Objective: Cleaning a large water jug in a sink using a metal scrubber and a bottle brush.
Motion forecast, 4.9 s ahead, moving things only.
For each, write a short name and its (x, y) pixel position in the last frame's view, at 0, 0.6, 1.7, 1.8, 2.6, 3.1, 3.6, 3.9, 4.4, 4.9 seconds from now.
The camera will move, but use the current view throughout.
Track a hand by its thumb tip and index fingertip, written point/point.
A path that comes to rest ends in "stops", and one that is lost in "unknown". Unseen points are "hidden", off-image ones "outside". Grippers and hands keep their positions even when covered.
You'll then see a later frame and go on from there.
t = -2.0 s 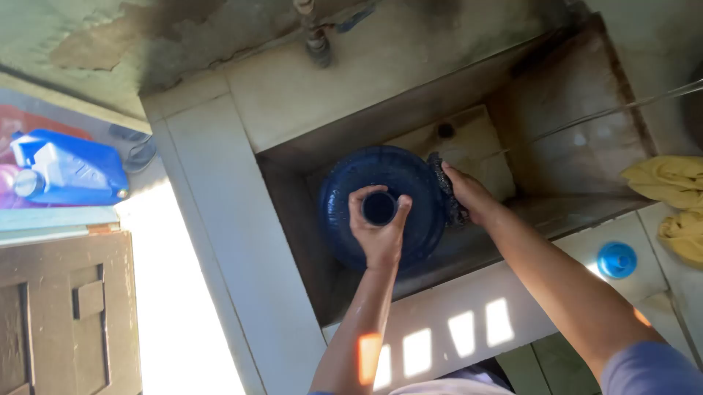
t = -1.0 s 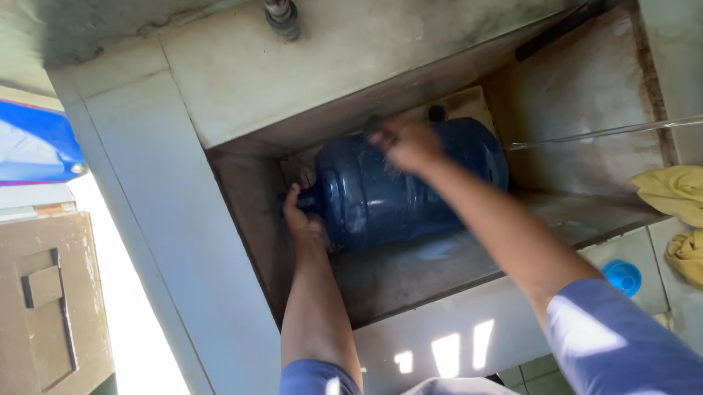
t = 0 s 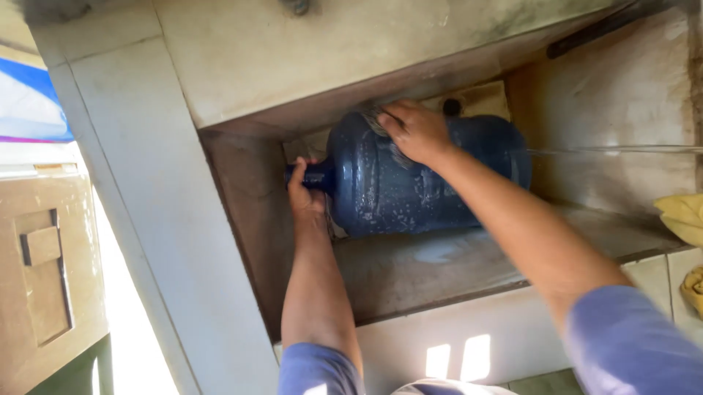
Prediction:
large blue water jug: (422, 173) (414, 178) (422, 180) (425, 183) (420, 185) (417, 183) (417, 188) (428, 187) (419, 185) (422, 184)
metal scrubber: (389, 132) (435, 189) (488, 129) (404, 146) (494, 141) (467, 138) (460, 142) (463, 128) (453, 125) (449, 126)
left hand: (301, 160)/(303, 160) (292, 163)/(299, 171) (307, 172)/(315, 174) (301, 163)/(306, 171) (299, 166)/(300, 165) (298, 160)/(292, 172) (296, 165)/(293, 180) (326, 179)/(316, 171) (309, 174)/(299, 169) (313, 172)/(299, 168)
right hand: (381, 119)/(382, 109) (439, 201)/(428, 169) (485, 121)/(495, 136) (388, 151)/(414, 132) (478, 140)/(487, 140) (461, 139)/(469, 146) (457, 148)/(468, 139) (452, 117)/(459, 119) (450, 120)/(451, 123) (433, 116)/(446, 124)

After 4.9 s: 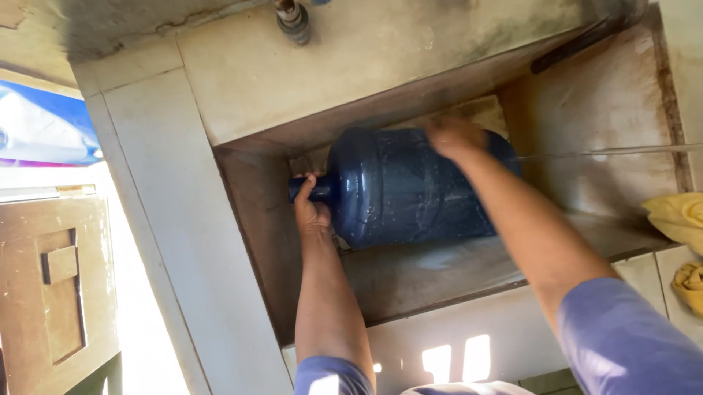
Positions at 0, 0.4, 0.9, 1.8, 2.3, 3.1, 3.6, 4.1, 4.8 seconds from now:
large blue water jug: (415, 187) (413, 194) (415, 192) (398, 193) (398, 187) (403, 182) (412, 183) (409, 182) (411, 191)
metal scrubber: (437, 132) (367, 141) (377, 154) (405, 164) (385, 169) (461, 132) (456, 127) (451, 126) (382, 162)
left hand: (313, 178)/(301, 175) (315, 184)/(306, 183) (316, 179)/(307, 179) (291, 175)/(295, 178) (285, 172)/(298, 180) (303, 171)/(306, 170) (309, 176)/(303, 175) (312, 166)/(310, 172) (300, 174)/(300, 192)
right hand: (422, 123)/(435, 131) (357, 136)/(369, 128) (364, 153)/(376, 138) (400, 163)/(404, 152) (380, 175)/(382, 156) (453, 123)/(460, 128) (453, 122)/(468, 135) (459, 120)/(470, 127) (376, 164)/(383, 149)

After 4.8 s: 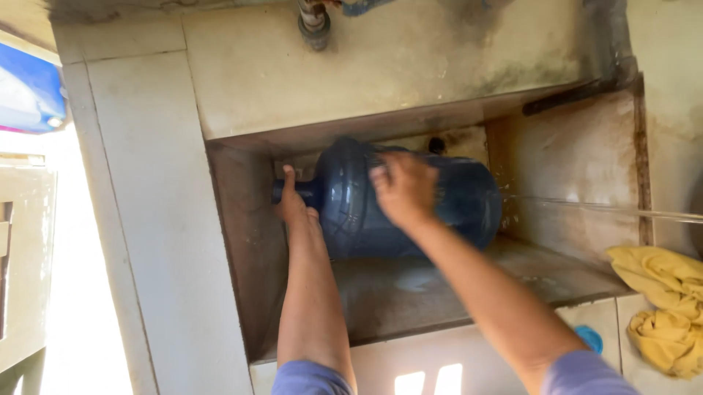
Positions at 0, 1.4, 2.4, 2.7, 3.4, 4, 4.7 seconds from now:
large blue water jug: (401, 202) (397, 185) (404, 193) (410, 189) (414, 186) (420, 186) (422, 200)
metal scrubber: (382, 169) (443, 160) (418, 167) (388, 135) (374, 196) (371, 213) (416, 159)
left hand: (290, 169)/(286, 187) (411, 173)/(399, 148) (393, 205)/(360, 150) (372, 168)/(367, 157) (322, 151)/(330, 152) (321, 155)/(335, 151) (361, 151)/(361, 150)
right hand: (377, 170)/(385, 156) (441, 190)/(439, 163) (420, 192)/(414, 165) (375, 141)/(383, 136) (378, 220)/(360, 195) (381, 235)/(360, 210) (405, 155)/(412, 147)

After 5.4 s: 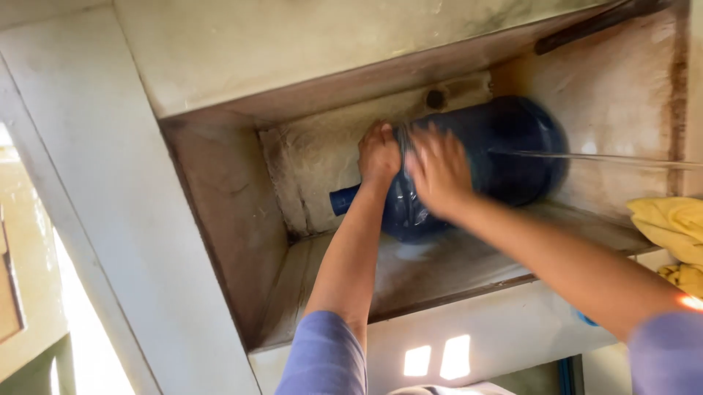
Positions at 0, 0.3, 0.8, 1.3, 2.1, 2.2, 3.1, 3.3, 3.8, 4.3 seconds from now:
large blue water jug: (466, 165) (457, 176) (406, 183) (409, 171) (413, 179) (411, 180) (404, 183) (402, 184) (403, 188) (402, 183)
metal scrubber: (411, 154) (457, 150) (474, 155) (441, 129) (420, 141) (420, 133) (433, 166) (440, 147) (454, 133) (449, 120)
left hand: (386, 126)/(383, 120) (385, 137)/(381, 135) (382, 151)/(342, 132) (411, 154)/(381, 122) (385, 158)/(371, 135) (385, 156)/(371, 133) (389, 155)/(376, 133) (399, 159)/(374, 129) stops
right hand: (409, 160)/(412, 133) (453, 127)/(448, 130) (463, 139)/(487, 119) (442, 123)/(440, 106) (411, 136)/(403, 115) (405, 123)/(397, 107) (422, 151)/(409, 150) (414, 144)/(416, 123) (439, 123)/(437, 115) (444, 102)/(437, 105)

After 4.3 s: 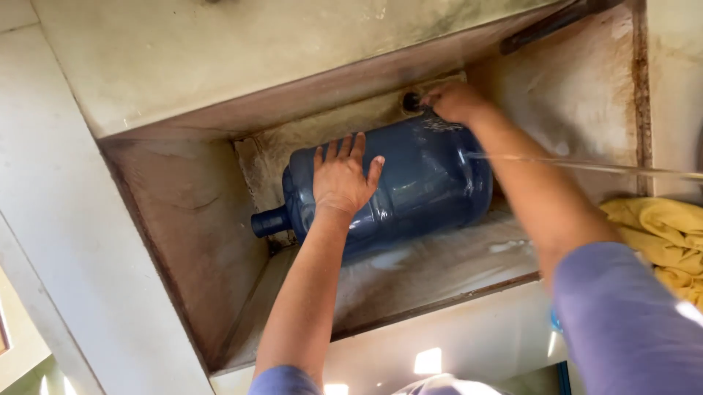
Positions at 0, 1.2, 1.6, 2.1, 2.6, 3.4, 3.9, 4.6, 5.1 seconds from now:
large blue water jug: (386, 183) (391, 176) (392, 172) (386, 176) (389, 200) (405, 184) (412, 177) (428, 184) (429, 181)
metal scrubber: (435, 116) (387, 167) (392, 148) (432, 116) (457, 148) (435, 184) (437, 167) (425, 144) (423, 137)
left hand: (380, 159)/(359, 132) (360, 149)/(346, 133) (356, 145)/(350, 136) (354, 142)/(346, 134) (381, 120)/(374, 131) (412, 141)/(390, 124) (424, 148)/(413, 139) (375, 137)/(371, 121) (373, 136)/(371, 120)
right hand: (429, 98)/(423, 101) (377, 169)/(375, 152) (372, 130)/(370, 120) (410, 101)/(411, 93) (439, 122)/(439, 109) (433, 172)/(422, 154) (429, 135)/(419, 118) (416, 120)/(412, 118) (419, 116)/(414, 108)

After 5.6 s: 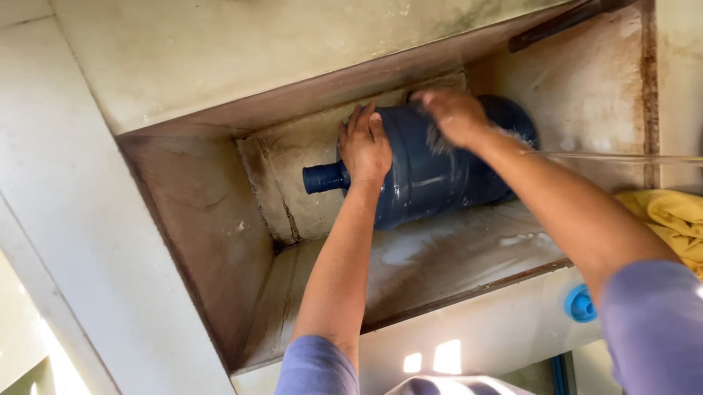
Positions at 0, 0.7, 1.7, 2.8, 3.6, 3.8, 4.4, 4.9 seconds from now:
large blue water jug: (433, 161) (456, 157) (445, 154) (456, 162) (420, 162) (411, 169) (382, 163) (380, 158)
metal scrubber: (435, 129) (417, 137) (387, 203) (427, 156) (452, 126) (461, 125) (414, 141) (389, 143)
left hand: (376, 116)/(372, 101) (375, 139)/(362, 122) (348, 211)/(346, 188) (348, 219)/(344, 203) (320, 198)/(317, 161) (406, 175)/(383, 112) (357, 125)/(341, 110) (349, 131)/(346, 113)
right hand: (427, 101)/(417, 99) (414, 109)/(408, 103) (413, 229)/(397, 223) (412, 128)/(406, 124) (447, 90)/(439, 86) (460, 102)/(451, 91) (406, 114)/(399, 100) (377, 127)/(368, 116)

